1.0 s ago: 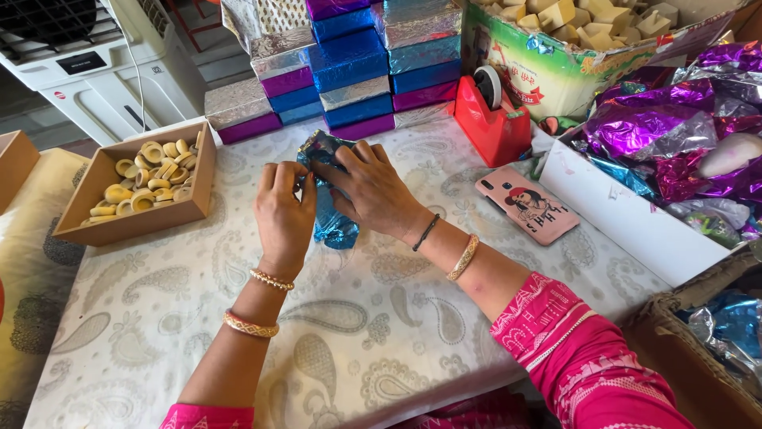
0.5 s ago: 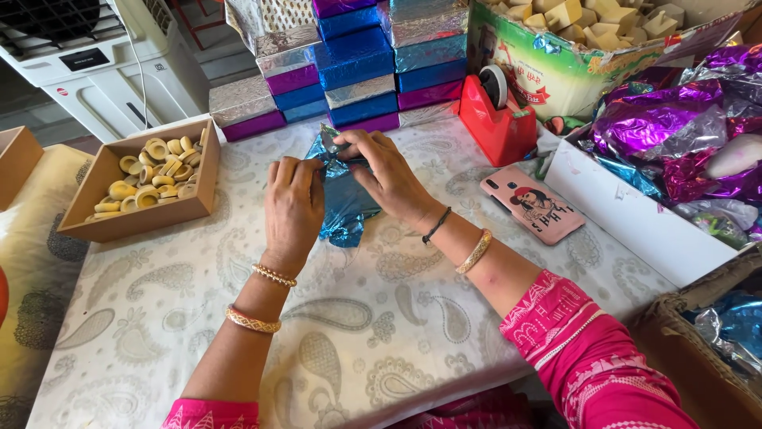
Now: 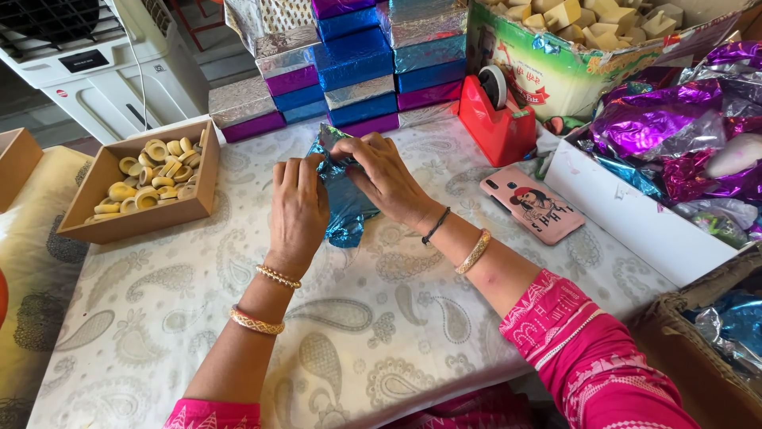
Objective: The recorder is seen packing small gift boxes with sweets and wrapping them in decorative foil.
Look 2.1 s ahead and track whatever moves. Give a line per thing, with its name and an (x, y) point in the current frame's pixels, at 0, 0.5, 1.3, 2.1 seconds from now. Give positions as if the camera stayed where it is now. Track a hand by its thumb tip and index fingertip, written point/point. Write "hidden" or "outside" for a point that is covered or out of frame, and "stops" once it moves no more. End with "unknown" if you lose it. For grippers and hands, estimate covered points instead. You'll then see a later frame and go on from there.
small box in light blue foil: (343, 193) (347, 191) (350, 184) (346, 173)
left hand: (316, 181)/(322, 156) (318, 187)/(335, 165) (348, 195)/(345, 154) (368, 202)/(348, 158)
right hand: (349, 172)/(336, 150) (360, 152)/(353, 137) (362, 149)/(355, 132) (334, 141)/(322, 130)

